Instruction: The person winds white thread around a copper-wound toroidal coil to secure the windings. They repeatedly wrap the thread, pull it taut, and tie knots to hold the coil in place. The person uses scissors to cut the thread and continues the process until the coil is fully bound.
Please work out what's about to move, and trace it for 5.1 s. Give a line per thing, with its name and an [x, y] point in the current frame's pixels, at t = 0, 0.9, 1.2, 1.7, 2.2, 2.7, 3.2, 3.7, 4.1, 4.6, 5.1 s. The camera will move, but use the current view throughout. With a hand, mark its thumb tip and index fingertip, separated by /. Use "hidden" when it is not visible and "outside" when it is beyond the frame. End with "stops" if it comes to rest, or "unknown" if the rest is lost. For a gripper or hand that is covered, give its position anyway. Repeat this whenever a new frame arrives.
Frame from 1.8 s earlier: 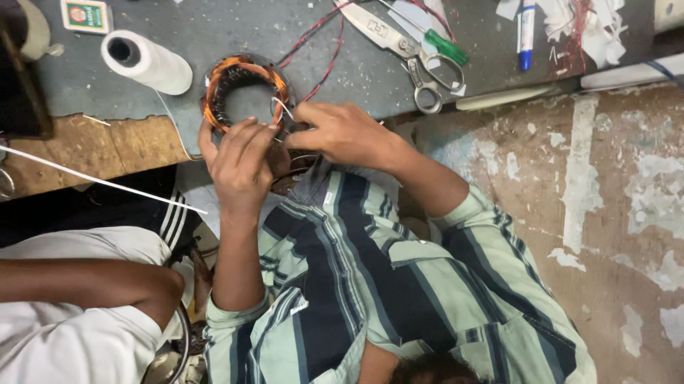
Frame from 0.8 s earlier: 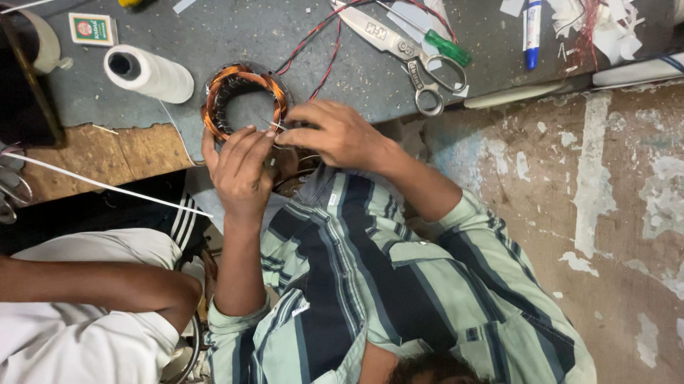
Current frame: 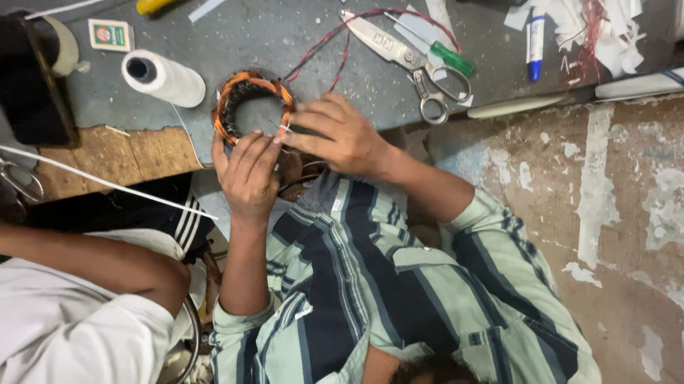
length of white thread: [285, 129] [338, 147] [363, 155] [303, 142] [320, 149] [302, 161] [300, 151] [300, 157] [305, 148] [351, 142] [357, 166]
left hand: [267, 151]/[277, 138] [262, 155]/[276, 138] [264, 150]/[278, 137] [265, 147]/[275, 136] [265, 148]/[276, 136] [262, 150]/[274, 139] [278, 146]/[271, 148] [281, 143]/[271, 144] [280, 143]/[268, 139] [270, 151]/[260, 149] [266, 150]/[253, 151]
right hand: [303, 139]/[282, 130] [389, 175]/[389, 172] [437, 203]/[440, 201] [325, 153]/[325, 145] [354, 184]/[356, 166] [327, 187]/[327, 184] [324, 164]/[325, 172] [322, 164]/[320, 172] [326, 185]/[335, 183] [434, 130]/[437, 133] [479, 158]/[479, 151]

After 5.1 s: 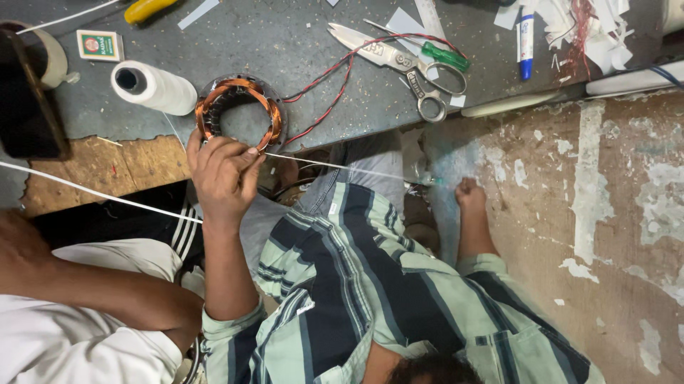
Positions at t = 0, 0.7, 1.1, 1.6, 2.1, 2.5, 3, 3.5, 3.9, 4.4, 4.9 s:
copper-wound ring coil with lead wires: [240, 115] [239, 119] [238, 122] [231, 117] [225, 114] stops
length of white thread: [353, 170] [358, 199] [357, 200] [334, 188] [310, 179] [296, 173] [308, 174] [313, 180] [301, 184] [328, 202] [323, 195]
left hand: [263, 155]/[251, 156] [262, 159]/[248, 162] [264, 159]/[249, 161] [250, 157]/[244, 143] [246, 152]/[233, 120] [244, 155]/[240, 132] [244, 153]/[244, 135] [241, 158]/[248, 139] [246, 152]/[238, 118] [245, 150]/[225, 123] [249, 149]/[227, 122]
right hand: [472, 158]/[471, 152] [456, 225]/[453, 222] [455, 246]/[453, 243] [406, 171]/[408, 158] [328, 174]/[321, 172] [309, 181]/[305, 177] [322, 175]/[318, 169] [321, 164]/[315, 157] [286, 94]/[270, 90] [254, 88]/[241, 96] [246, 118]/[241, 116]

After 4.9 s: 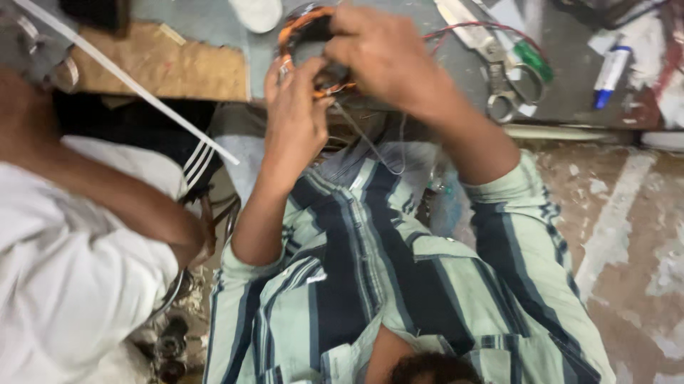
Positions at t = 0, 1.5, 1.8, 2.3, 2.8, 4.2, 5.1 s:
copper-wound ring coil with lead wires: [318, 51] [327, 49] [326, 42] [329, 40] [327, 43] [318, 47] [316, 45]
length of white thread: [390, 169] [376, 133] [359, 95] [366, 126] [334, 86] [350, 103] [355, 134]
left hand: [323, 98]/[320, 60] [314, 102]/[334, 85] [320, 97]/[341, 83] [319, 97]/[342, 82] [321, 102]/[339, 88] [336, 93]/[329, 89] [335, 93]/[322, 82]
right hand: [339, 63]/[335, 58] [429, 164]/[425, 159] [366, 108]/[375, 97] [397, 168]/[397, 150] [340, 129]/[349, 73] [383, 127]/[375, 136] [379, 172]/[386, 169]

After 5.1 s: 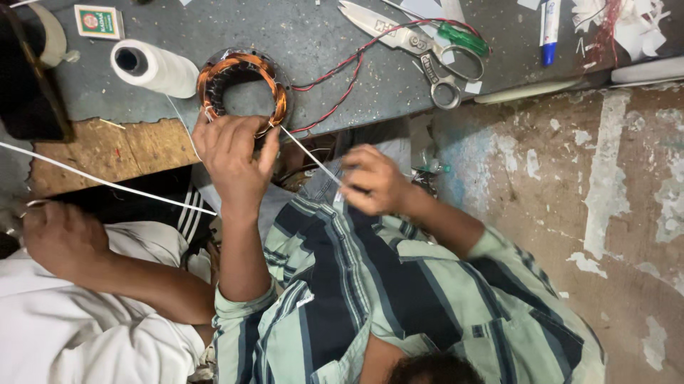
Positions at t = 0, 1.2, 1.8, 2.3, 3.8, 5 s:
length of white thread: [312, 157] [357, 146] [360, 173] [346, 163] [323, 158] [297, 112]
left hand: [277, 128]/[261, 122] [269, 129]/[264, 115] [268, 131]/[263, 117] [268, 128]/[263, 116] [266, 126]/[238, 83] [266, 130]/[250, 98]
right hand: [345, 185]/[351, 181] [463, 134]/[464, 133] [466, 177]/[464, 175] [416, 156]/[412, 138] [281, 49]/[270, 42] [357, 185]/[362, 191]

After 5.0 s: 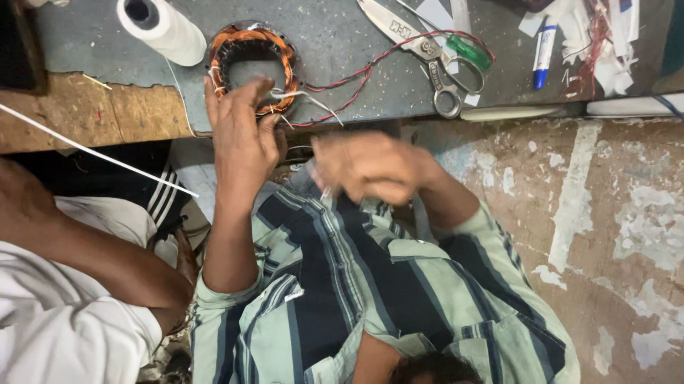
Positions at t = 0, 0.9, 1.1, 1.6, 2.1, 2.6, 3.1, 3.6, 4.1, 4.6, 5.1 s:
copper-wound ring coil with lead wires: [253, 69] [250, 68] [247, 68] [266, 66] [270, 70] [274, 70] [264, 80] stops
length of white thread: [310, 99] [293, 132] [316, 128] [327, 144] [292, 125] [295, 129] [285, 134] [287, 136] [292, 136] [289, 132] [297, 127]
left hand: [271, 114]/[261, 78] [268, 116]/[269, 89] [271, 116]/[275, 105] [264, 119]/[279, 104] [264, 119]/[281, 105] [280, 126]/[287, 107] [285, 137]/[272, 117] [282, 132]/[269, 118] [276, 127]/[269, 113] [295, 161]/[302, 144] [304, 156]/[310, 128]
right hand: [362, 180]/[367, 187] [324, 152]/[342, 154] [391, 173]/[389, 173] [393, 175]/[389, 166] [287, 155]/[282, 87] [287, 193]/[297, 178] [309, 164]/[312, 167] [305, 169]/[308, 172] [303, 183]/[312, 180] [306, 181]/[311, 178] [307, 174]/[317, 165]

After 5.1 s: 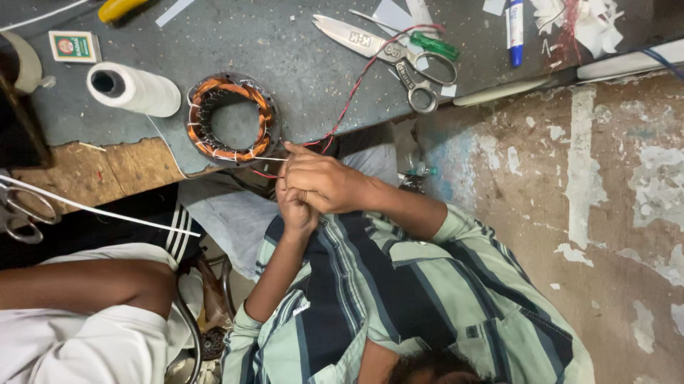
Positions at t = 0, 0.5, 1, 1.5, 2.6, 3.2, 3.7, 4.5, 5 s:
length of white thread: [271, 159] [271, 163] [272, 159] [270, 157] [267, 157] [298, 178] [347, 154] [339, 172] [315, 168]
left hand: [292, 180]/[296, 152] [281, 167]/[296, 160] [292, 173]/[303, 156] [271, 172]/[278, 171] [259, 159]/[249, 142] [256, 167]/[249, 157] [249, 168]/[247, 147] [249, 165]/[245, 145] [254, 162]/[251, 135]
right hand: [289, 201]/[298, 190] [286, 205]/[290, 200] [281, 198]/[282, 193] [281, 190]/[287, 187] [285, 177]/[293, 179] [342, 193]/[346, 189] [441, 113]/[443, 104] [417, 147]/[415, 140] [362, 174]/[355, 169]

